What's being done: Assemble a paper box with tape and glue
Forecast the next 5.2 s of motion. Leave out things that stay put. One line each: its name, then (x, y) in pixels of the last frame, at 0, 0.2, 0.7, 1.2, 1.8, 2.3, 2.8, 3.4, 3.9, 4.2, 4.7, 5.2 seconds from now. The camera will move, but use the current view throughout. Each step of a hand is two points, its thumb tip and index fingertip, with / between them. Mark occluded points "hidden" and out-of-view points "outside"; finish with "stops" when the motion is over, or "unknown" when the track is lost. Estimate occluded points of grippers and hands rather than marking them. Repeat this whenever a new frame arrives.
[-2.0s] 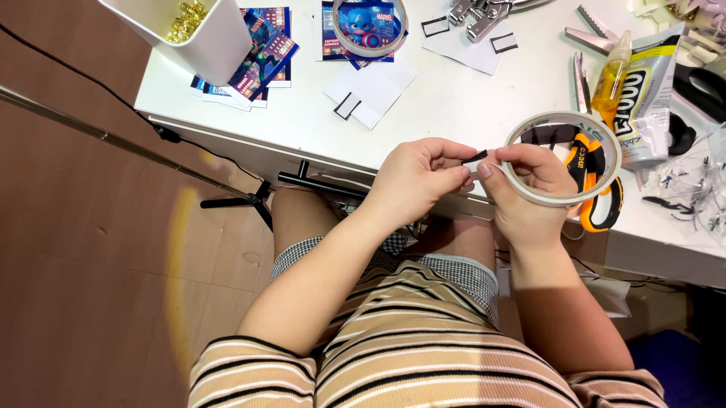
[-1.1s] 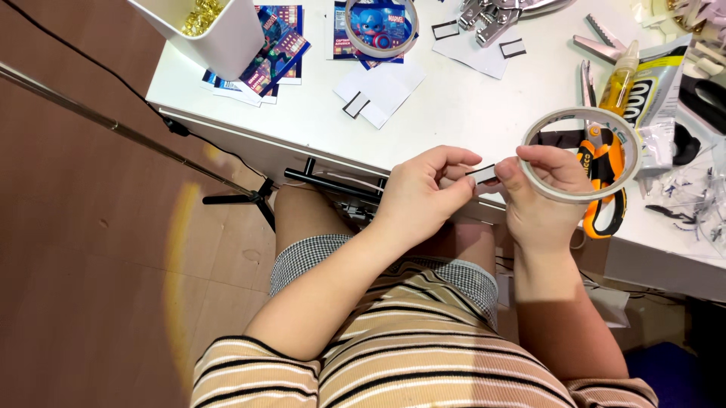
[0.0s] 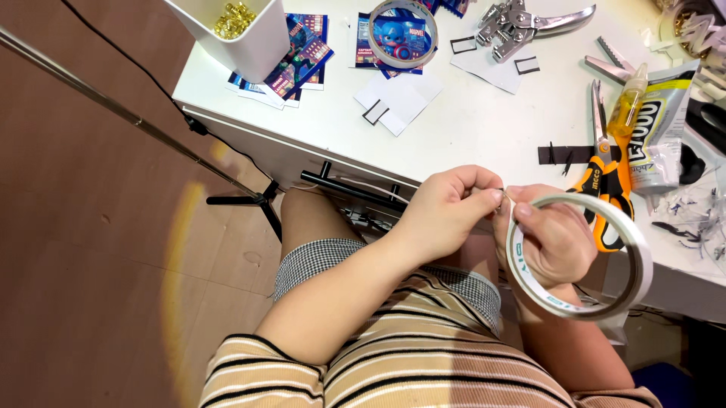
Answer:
white double-sided tape roll: (579, 256) (579, 271) (626, 83) (591, 99) (581, 99) stops
small black strip with white tape: (497, 199) (494, 206) (463, 171) (465, 171) (455, 177) (378, 131) (342, 113) (331, 109) stops
small black strip with white tape: (375, 112) (375, 112) (375, 112) (375, 112) (375, 112) (375, 112) (375, 112) (373, 109) (381, 126) (425, 129) (432, 121) (437, 122)
creased white paper sheet: (399, 99) (399, 99) (399, 99) (399, 99) (399, 99) (399, 99) (399, 99) (401, 104) (442, 141) (448, 148) (431, 154) (431, 154)
left hand: (496, 194)/(502, 196) (501, 195)/(506, 199) (457, 180)/(462, 163) (458, 182)/(458, 172) (453, 180)/(454, 177) (376, 139)/(374, 135) (337, 113)/(329, 109) (382, 130)/(377, 116) (368, 133)/(380, 118) (420, 133)/(425, 111) (428, 128)/(427, 98) (421, 128)/(424, 91)
right hand: (503, 204)/(523, 202) (503, 206)/(525, 210) (572, 138)/(595, 131) (564, 128)/(591, 120) (464, 155)/(470, 187) (450, 121)/(440, 136) (434, 85)/(432, 79) (437, 100)/(426, 93) (465, 151)/(463, 143) (453, 145)/(464, 144) (437, 134)/(437, 129) (433, 130)/(438, 131)

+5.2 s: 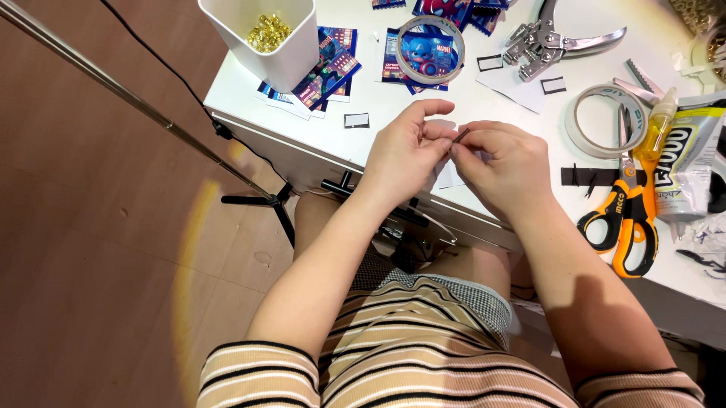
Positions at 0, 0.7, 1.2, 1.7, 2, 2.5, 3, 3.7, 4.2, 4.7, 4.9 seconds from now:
left hand: (444, 141)/(449, 105) (445, 148)/(455, 109) (443, 148)/(457, 114) (445, 150)/(455, 112) (443, 147)/(455, 114) (444, 146)/(458, 118) (445, 145)/(456, 116) (448, 148)/(454, 117) (445, 145)/(454, 116) (459, 154)/(458, 116) (449, 146)/(455, 115)

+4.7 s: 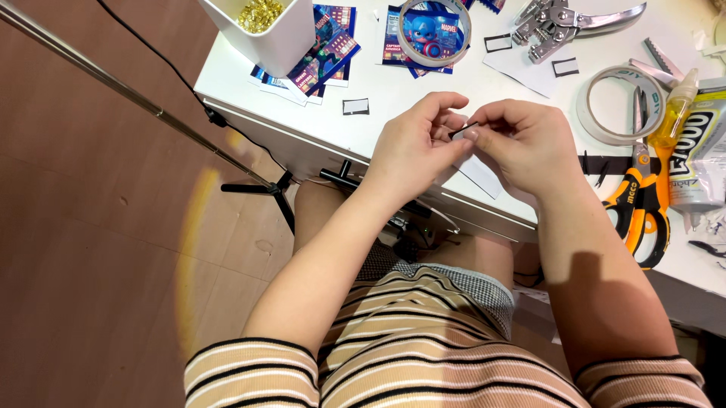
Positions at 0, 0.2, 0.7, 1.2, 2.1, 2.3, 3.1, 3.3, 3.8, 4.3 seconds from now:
small black strip with white tape: (463, 131) (467, 129) (473, 126) (477, 121) (474, 127) (472, 128) (475, 132) (477, 132) (483, 135) (489, 144)
small white tape backing strip: hidden hidden hidden hidden hidden hidden hidden (483, 131) (561, 121) (654, 109)
left hand: (464, 143)/(464, 102) (454, 134)/(460, 101) (456, 134)/(451, 83) (460, 131)/(455, 85) (462, 143)/(465, 88) (462, 143)/(466, 88) (462, 141)/(471, 90) (464, 142)/(475, 94) (464, 145)/(473, 104) (465, 154)/(483, 127)
right hand: (468, 138)/(470, 128) (471, 137)/(470, 132) (482, 124)/(483, 123) (486, 130)/(482, 127) (484, 139)/(476, 137) (485, 137)/(469, 133) (483, 135)/(478, 129) (496, 129)/(489, 126) outside (522, 134)/(522, 123)

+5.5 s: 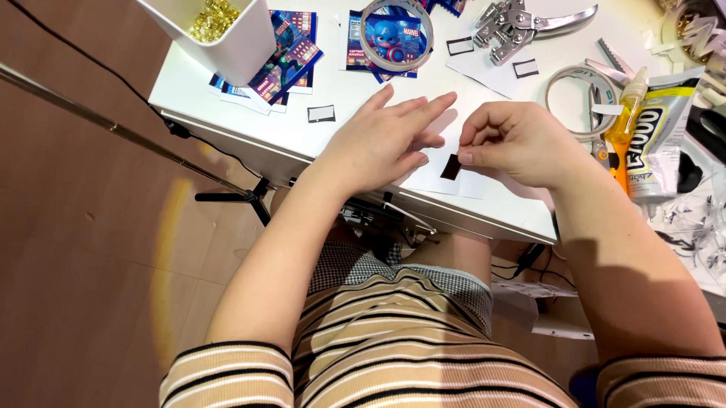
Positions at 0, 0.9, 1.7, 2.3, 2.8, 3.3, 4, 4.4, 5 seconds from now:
small black strip with white tape: (451, 167) (447, 166) (445, 168) (450, 162) (442, 168) stops
E7000 glue tube: (658, 136) (658, 136) (658, 136) (658, 136) (662, 128) (702, 162) (570, 165) (530, 182) (527, 185)
left hand: (424, 156)/(449, 98) (427, 162)/(439, 162) (427, 162)/(439, 171) (428, 162)/(445, 167) (433, 175)/(436, 160) (431, 165)/(440, 159) (437, 171)/(441, 161) stops
right hand: (462, 163)/(463, 145) (459, 160)/(457, 151) (452, 163)/(450, 155) (631, 111)/(658, 85) (635, 145)/(707, 103) (712, 124)/(705, 144) (523, 173)/(552, 148) (489, 185)/(509, 167) (493, 176)/(511, 166)

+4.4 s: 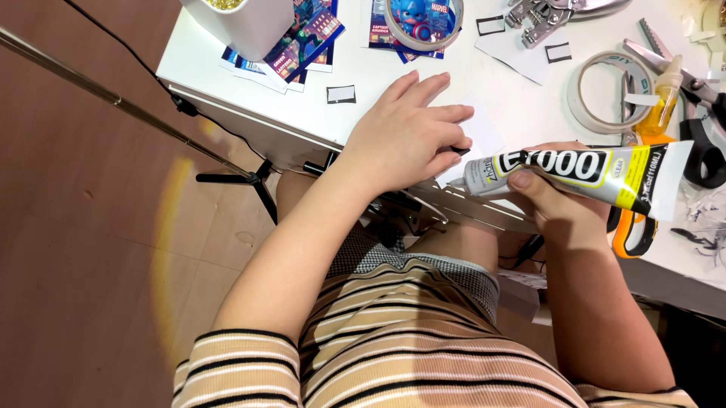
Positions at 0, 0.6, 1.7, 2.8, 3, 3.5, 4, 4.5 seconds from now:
E7000 glue tube: (573, 172) (568, 175) (583, 166) (586, 162) (589, 159) (599, 156) (603, 154) (605, 150)
right hand: (516, 173)/(537, 156) (520, 164)/(541, 154) (538, 155)/(574, 137) (554, 150)/(610, 124) (553, 150)/(613, 124) (562, 145)/(627, 124) (572, 143)/(638, 125) (579, 139)/(643, 130)

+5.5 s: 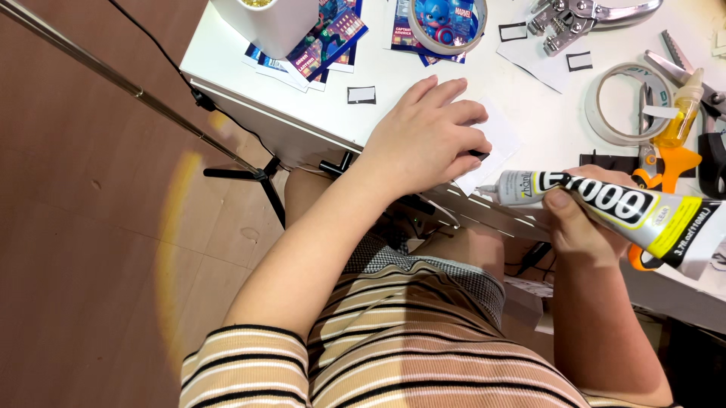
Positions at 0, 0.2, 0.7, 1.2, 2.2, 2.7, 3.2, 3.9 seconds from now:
E7000 glue tube: (610, 206) (605, 207) (611, 201) (628, 180) outside outside outside outside
left hand: (478, 163)/(481, 152) (478, 164)/(481, 151) (476, 163)/(480, 150) (476, 163)/(480, 151) (457, 146)/(493, 138) (463, 115)/(479, 97) stops
right hand: (550, 186)/(566, 190) (548, 181)/(560, 188) (556, 186)/(586, 178) (580, 162)/(628, 153) outside outside (675, 182)/(705, 160) outside/(653, 407)

